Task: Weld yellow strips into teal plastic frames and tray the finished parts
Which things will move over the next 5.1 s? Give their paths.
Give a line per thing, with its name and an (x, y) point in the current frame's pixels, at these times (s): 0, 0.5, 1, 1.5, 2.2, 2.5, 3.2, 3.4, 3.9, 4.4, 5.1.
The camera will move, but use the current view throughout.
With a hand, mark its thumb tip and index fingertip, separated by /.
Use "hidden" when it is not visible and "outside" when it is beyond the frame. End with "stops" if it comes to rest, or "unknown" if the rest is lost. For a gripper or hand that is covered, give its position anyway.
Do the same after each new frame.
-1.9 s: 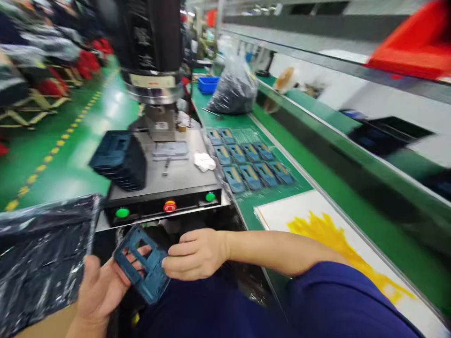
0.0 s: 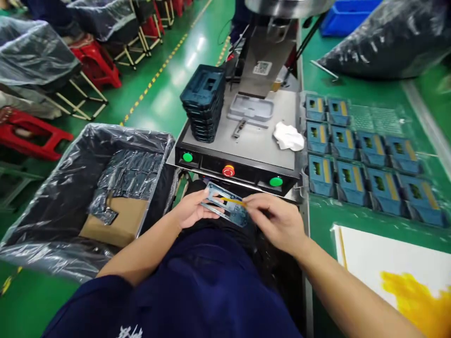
teal plastic frame: (225, 205) (228, 203) (221, 203) (226, 198) (258, 107) (253, 107) (249, 104) (255, 107) stops
yellow strip: (233, 200) (215, 208) (213, 208) (224, 205) (253, 109) (250, 109) (244, 106) (251, 106) (251, 106) hidden hidden
left hand: (210, 189)/(218, 195) (212, 191)/(220, 197) (219, 209)/(219, 198) (215, 195)/(215, 190) (167, 188)/(159, 184) (167, 188)/(159, 184) (167, 188)/(159, 183) (169, 185)/(159, 174) (201, 182)/(196, 163) (171, 179)/(158, 166) (168, 184)/(159, 175)
right hand: (250, 208)/(246, 209) (235, 223)/(225, 223) (228, 226)/(220, 223) (237, 213)/(235, 187) (263, 117)/(266, 102) (260, 116)/(260, 107) (246, 115)/(248, 111) (252, 132)/(252, 131) (271, 179)/(270, 186) (272, 155)/(274, 161) (255, 113)/(263, 111)

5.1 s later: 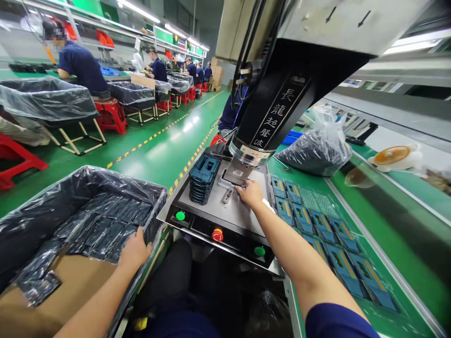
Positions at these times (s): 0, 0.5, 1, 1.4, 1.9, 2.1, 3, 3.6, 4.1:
teal plastic frame: (236, 182) (236, 182) (234, 178) (235, 209) (218, 265) (216, 268) (210, 269) (212, 273) (211, 275)
yellow strip: hidden hidden (231, 181) (234, 205) (217, 256) (215, 259) (212, 262) (213, 264) (213, 267)
left hand: (148, 241)/(140, 228) (149, 240)/(141, 229) (149, 240)/(142, 229) (151, 236)/(142, 225) (211, 249)/(206, 245) (210, 253)/(204, 250) (202, 250)/(201, 238) (204, 244)/(201, 243) (210, 256)/(202, 247)
right hand: (237, 186)/(243, 185) (236, 184)/(243, 185) (237, 182)/(240, 184) (244, 204)/(246, 214) (221, 251)/(225, 259) (221, 260)/(221, 259) (223, 260)/(216, 256) (226, 261)/(219, 260) (223, 266)/(215, 261)

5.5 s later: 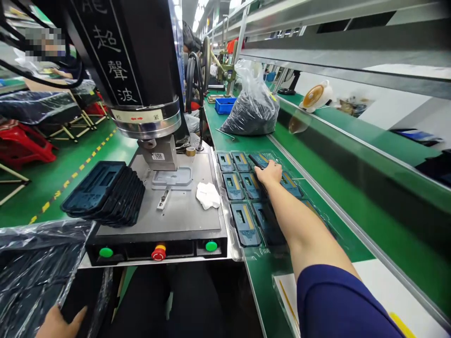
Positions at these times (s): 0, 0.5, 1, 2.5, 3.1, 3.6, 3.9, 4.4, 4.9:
teal plastic frame: (94, 187) (94, 187) (94, 187) outside outside outside outside outside outside
yellow strip: hidden hidden hidden hidden hidden hidden (311, 274) (141, 333) outside
right hand: (256, 167)/(269, 163) (249, 162)/(259, 161) (245, 162)/(246, 162) outside (321, 275)/(317, 268) unknown

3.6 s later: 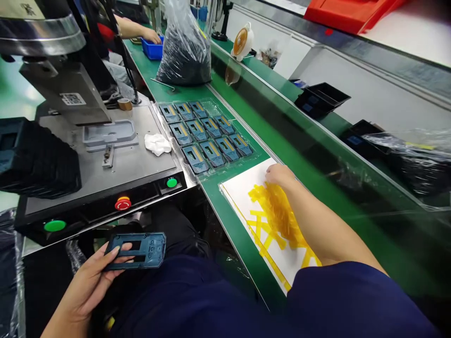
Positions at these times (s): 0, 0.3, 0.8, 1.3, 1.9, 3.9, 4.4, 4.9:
teal plastic frame: (135, 251) (137, 250) (118, 249) (109, 246) (107, 239) (113, 131) (105, 131) (103, 130)
yellow strip: hidden (239, 169) (129, 233) (115, 255) (118, 247) (109, 134) (102, 135) (101, 134)
left hand: (124, 250)/(125, 239) (126, 249)/(128, 240) (110, 242)/(113, 242) (104, 242)/(108, 241) (110, 241)/(111, 236) (59, 286)/(42, 292) (60, 286)/(43, 291) (74, 255)/(47, 250)

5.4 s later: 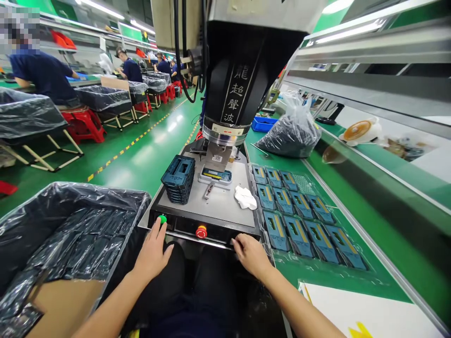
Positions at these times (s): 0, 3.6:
teal plastic frame: (216, 174) (189, 279)
yellow strip: (214, 176) (188, 270)
left hand: (170, 243)/(168, 223) (181, 263)/(176, 272)
right hand: (234, 239)/(238, 248) (196, 267)/(196, 267)

